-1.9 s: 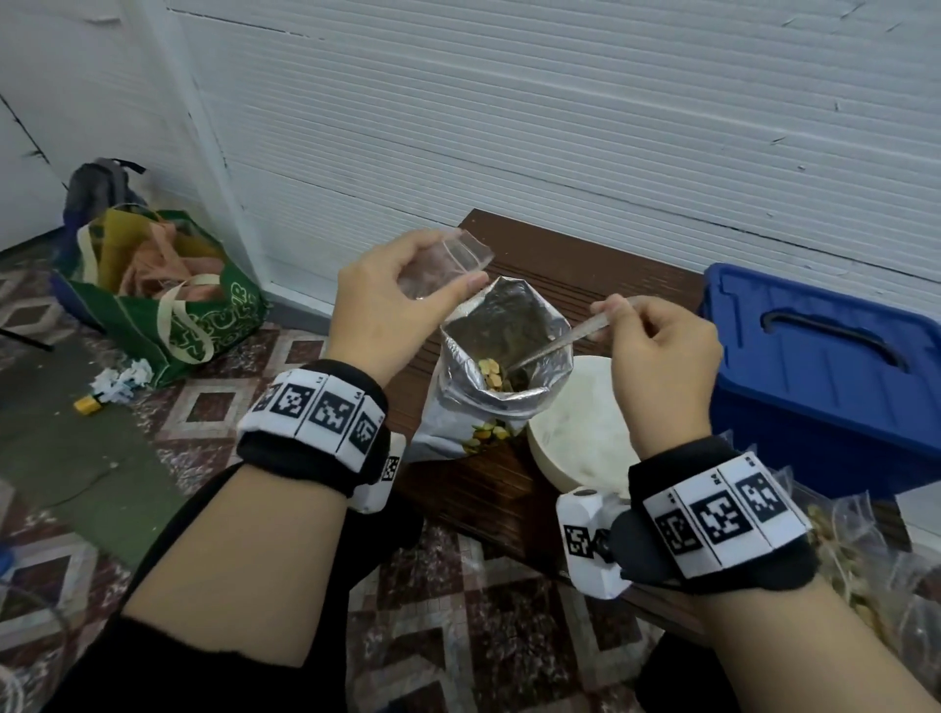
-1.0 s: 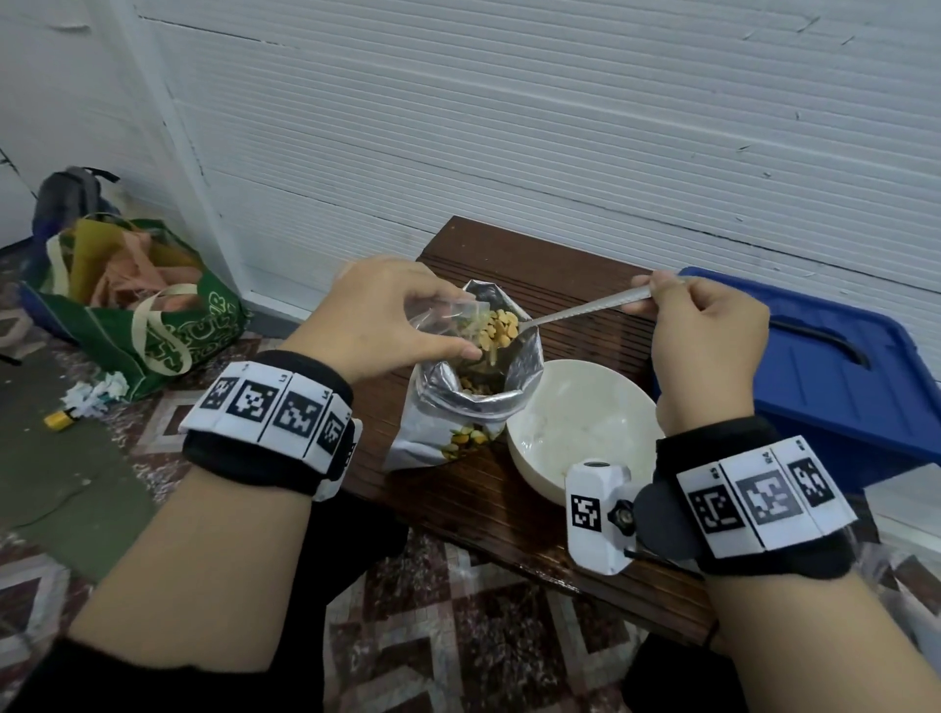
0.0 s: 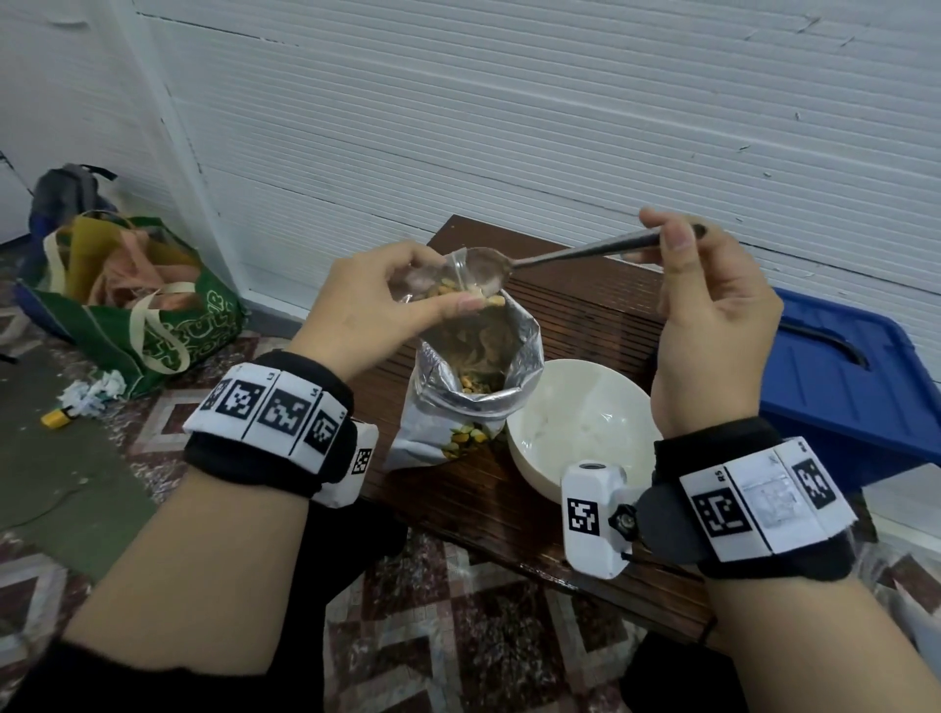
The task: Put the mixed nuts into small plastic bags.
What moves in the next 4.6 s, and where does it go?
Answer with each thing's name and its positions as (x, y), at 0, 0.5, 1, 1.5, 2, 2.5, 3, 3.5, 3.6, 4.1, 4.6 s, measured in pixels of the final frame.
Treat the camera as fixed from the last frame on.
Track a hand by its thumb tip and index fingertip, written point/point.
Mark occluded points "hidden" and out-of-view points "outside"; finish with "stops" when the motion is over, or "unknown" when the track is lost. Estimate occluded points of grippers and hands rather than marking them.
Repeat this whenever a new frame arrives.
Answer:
metal spoon: (576, 251) (534, 309) (514, 346) (544, 340) (601, 296) (570, 284) (563, 248) (570, 286) (528, 322) (498, 358) (529, 347)
small clear plastic bag: (445, 282) (440, 287) (434, 297) (438, 297) (436, 306) (454, 313) (458, 291) (440, 278) (443, 286) stops
left hand: (485, 307)/(461, 286) (472, 308)/(459, 297) (474, 320)/(459, 308) (473, 322)/(458, 304) (469, 333)/(458, 301) (494, 350)/(484, 303) (505, 323)/(481, 290) (476, 292)/(455, 281) (475, 303)/(459, 287) (476, 309)/(464, 298) (473, 303)/(463, 297)
right hand: (676, 230)/(651, 220) (582, 271)/(562, 265) (528, 325)/(513, 345) (628, 290)/(594, 314) (715, 252)/(677, 268) (657, 233)/(619, 260) (650, 195)/(618, 203) (649, 227)/(622, 229) (564, 272)/(544, 274) (508, 333)/(490, 346) (590, 295)/(561, 316)

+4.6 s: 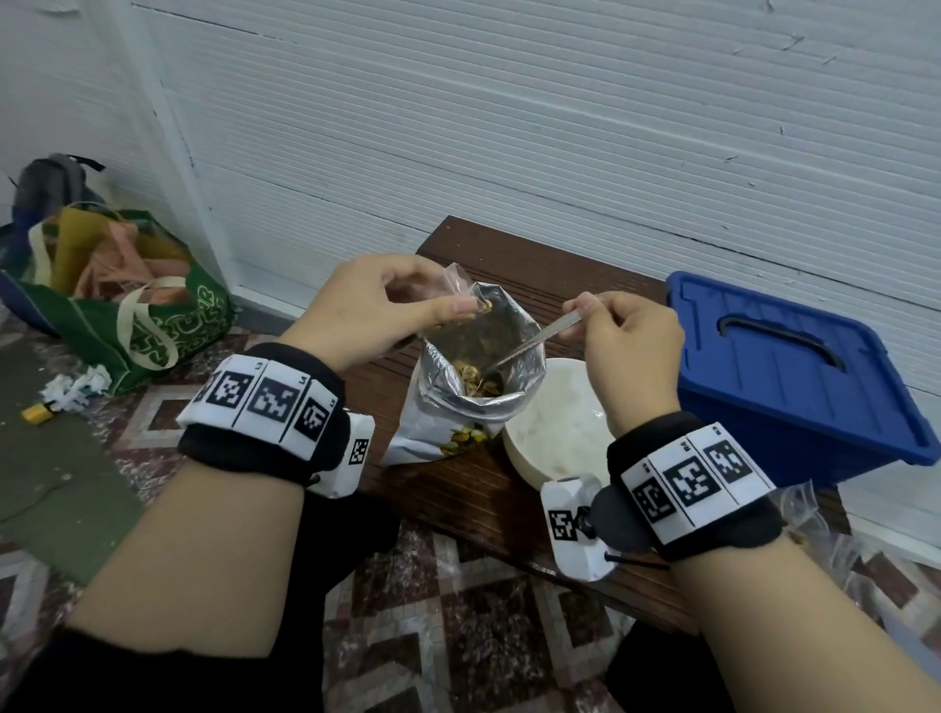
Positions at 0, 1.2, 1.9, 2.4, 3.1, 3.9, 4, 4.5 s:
metal spoon: (526, 344) (568, 272) (591, 227) (563, 310) (500, 326) (516, 329) (518, 330) (529, 332)
small clear plastic bag: (445, 287) (459, 304) (458, 287) (441, 266) (437, 256) (648, 353) (699, 382) (838, 490)
left hand: (475, 300)/(464, 294) (504, 338)/(490, 293) (494, 303)/(474, 281) (471, 274)/(456, 264) (452, 226)/(447, 221) (659, 316)/(657, 306) (702, 349)/(712, 336) (773, 454)/(747, 415)
right hand: (586, 295)/(558, 314) (648, 225)/(614, 259) (690, 179)/(656, 187) (638, 252)/(615, 274) (507, 288)/(517, 306) (726, 268)/(696, 339) (748, 298)/(727, 356) (867, 428)/(868, 472)

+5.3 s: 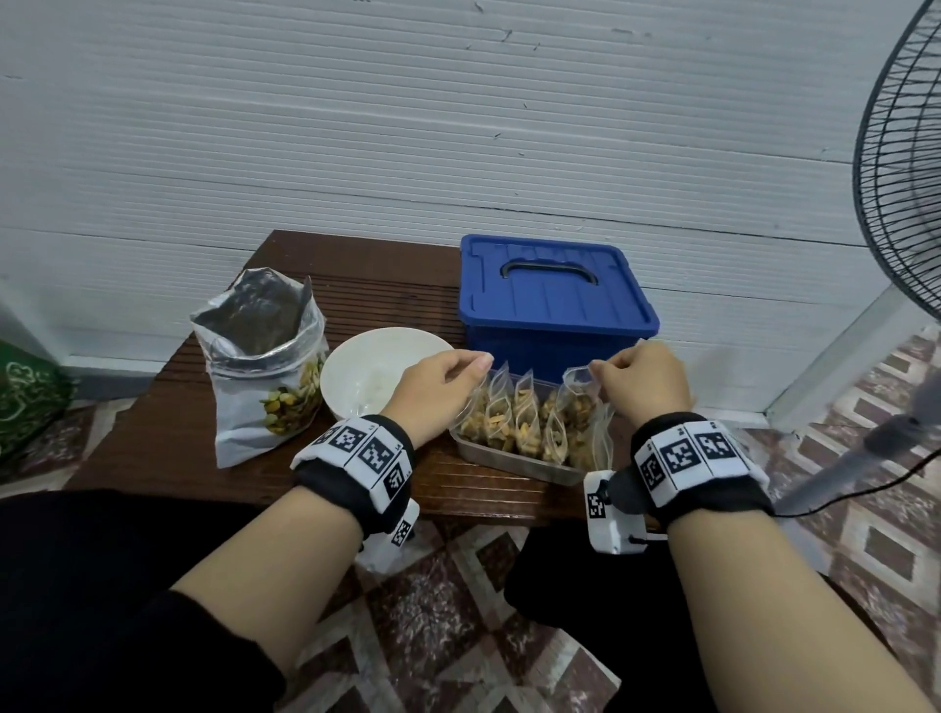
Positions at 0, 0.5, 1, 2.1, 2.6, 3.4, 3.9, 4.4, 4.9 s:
small clear plastic bag: hidden hidden hidden (430, 315) (443, 339) (452, 351) (446, 341) (443, 343) (426, 323)
left hand: (486, 357)/(488, 354) (435, 354)/(435, 357) (430, 407)/(411, 376) (401, 321)/(411, 321) (416, 318)/(418, 315) (485, 397)/(473, 307) (482, 375)/(461, 315) (478, 370)/(454, 331) (458, 347)/(439, 307)
right hand: (595, 358)/(595, 386) (603, 330)/(591, 367) (554, 290)/(534, 316) (451, 333)/(462, 319) (472, 335)/(473, 347) (470, 338)/(475, 353) (479, 333)/(467, 340) (470, 333)/(467, 339) (476, 304)/(468, 320)

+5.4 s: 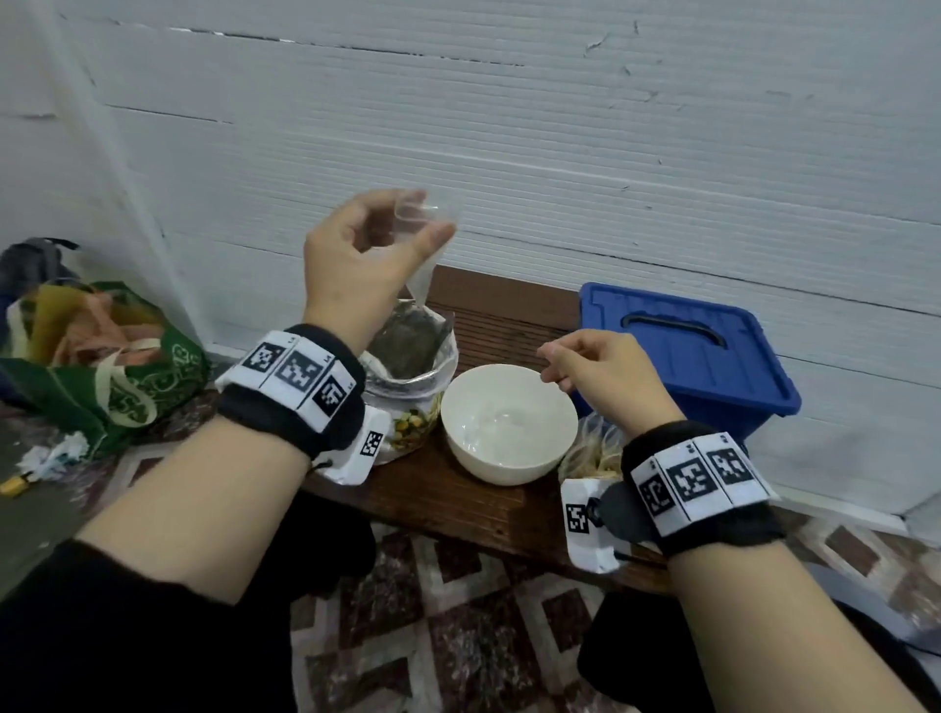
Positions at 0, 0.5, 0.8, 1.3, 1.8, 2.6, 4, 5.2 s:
metal spoon: (445, 331) (429, 341) (408, 349) (411, 358) (435, 338) (478, 288) (414, 361) (487, 289)
small clear plastic bag: (419, 245) (354, 274) (369, 295) (375, 307) (365, 297) (370, 317) (362, 324) (367, 324)
left hand: (450, 229)/(424, 200) (381, 279)/(356, 259) (404, 306)/(381, 283) (408, 325)/(393, 294) (399, 314)/(384, 277) (407, 346)/(402, 309) (392, 346)/(381, 321) (396, 348)/(388, 322)
right hand: (545, 343)/(537, 360) (439, 313)/(443, 311) (415, 326)/(415, 338) (424, 343)/(419, 350) (474, 299)/(454, 312) (539, 253)/(512, 269) (421, 332)/(413, 347) (552, 242)/(523, 259)

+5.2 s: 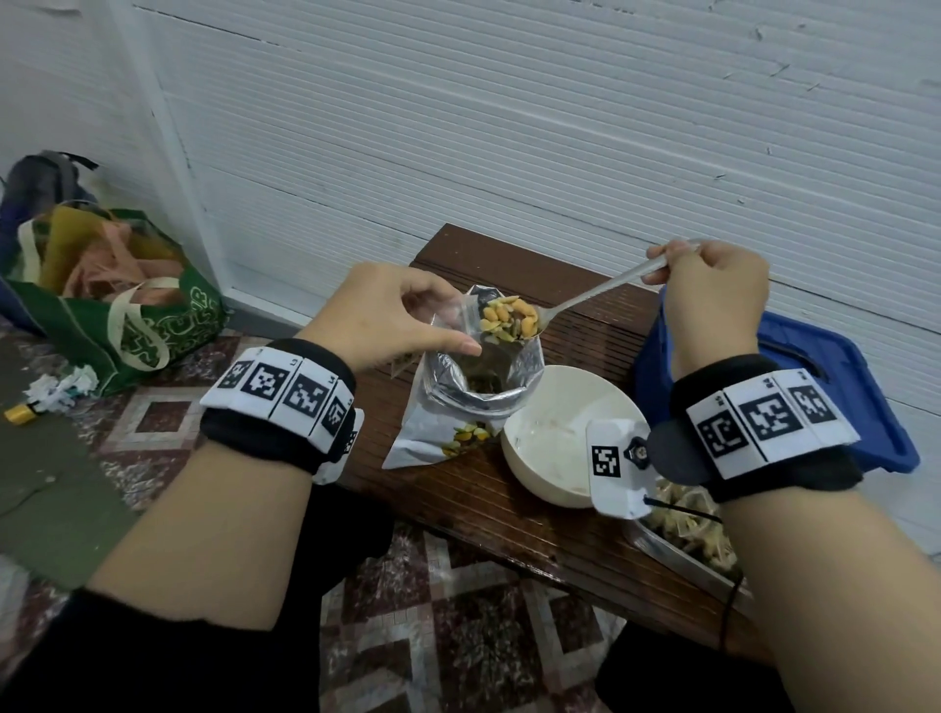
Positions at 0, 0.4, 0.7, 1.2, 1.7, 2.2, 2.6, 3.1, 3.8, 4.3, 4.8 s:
metal spoon: (591, 293) (564, 292) (556, 273) (613, 250) (496, 362) (530, 342) (564, 318) (576, 277) (569, 234) (594, 275) (523, 339)
small clear plastic bag: (448, 319) (471, 322) (480, 312) (451, 288) (446, 301) (445, 298) (436, 293) (457, 308) (464, 285) (442, 274) (456, 265)
left hand: (483, 354)/(470, 317) (508, 362)/(495, 311) (537, 353)/(513, 311) (490, 314)/(471, 292) (488, 325)/(467, 306) (484, 318)/(465, 302) (477, 318)/(458, 297) (492, 347)/(482, 307) (508, 305)/(481, 281) (476, 274)/(456, 271) (492, 266)/(483, 243)
right hand: (679, 245)/(645, 263) (639, 249)/(606, 271) (626, 227)/(594, 239) (708, 199)/(676, 205) (499, 337)/(491, 355) (580, 294)/(553, 315) (639, 266)/(604, 283) (657, 230)/(622, 257) (646, 186)/(614, 193) (687, 231)/(651, 235) (532, 314)/(539, 342)

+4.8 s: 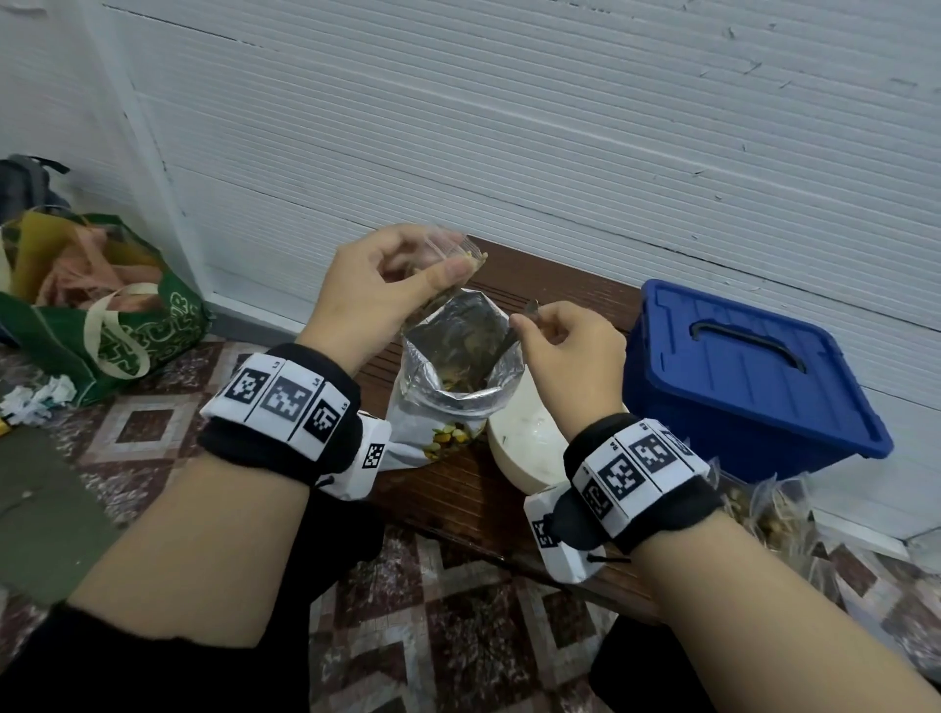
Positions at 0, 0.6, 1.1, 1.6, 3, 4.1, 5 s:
small clear plastic bag: (437, 265) (568, 294) (698, 409) (731, 467) (750, 461) (737, 476) hidden
left hand: (473, 265)/(464, 242) (610, 290)/(595, 266) (722, 424)/(719, 387) (755, 480)/(749, 423) (769, 498)/(742, 468) (720, 480)/(711, 434) (583, 465)/(577, 461)
right hand: (515, 312)/(523, 340) (648, 271)/(615, 306) (748, 389)/(736, 421) (758, 437)/(752, 449) (885, 436)/(851, 437) (850, 421)/(819, 420) (754, 378)/(727, 378)

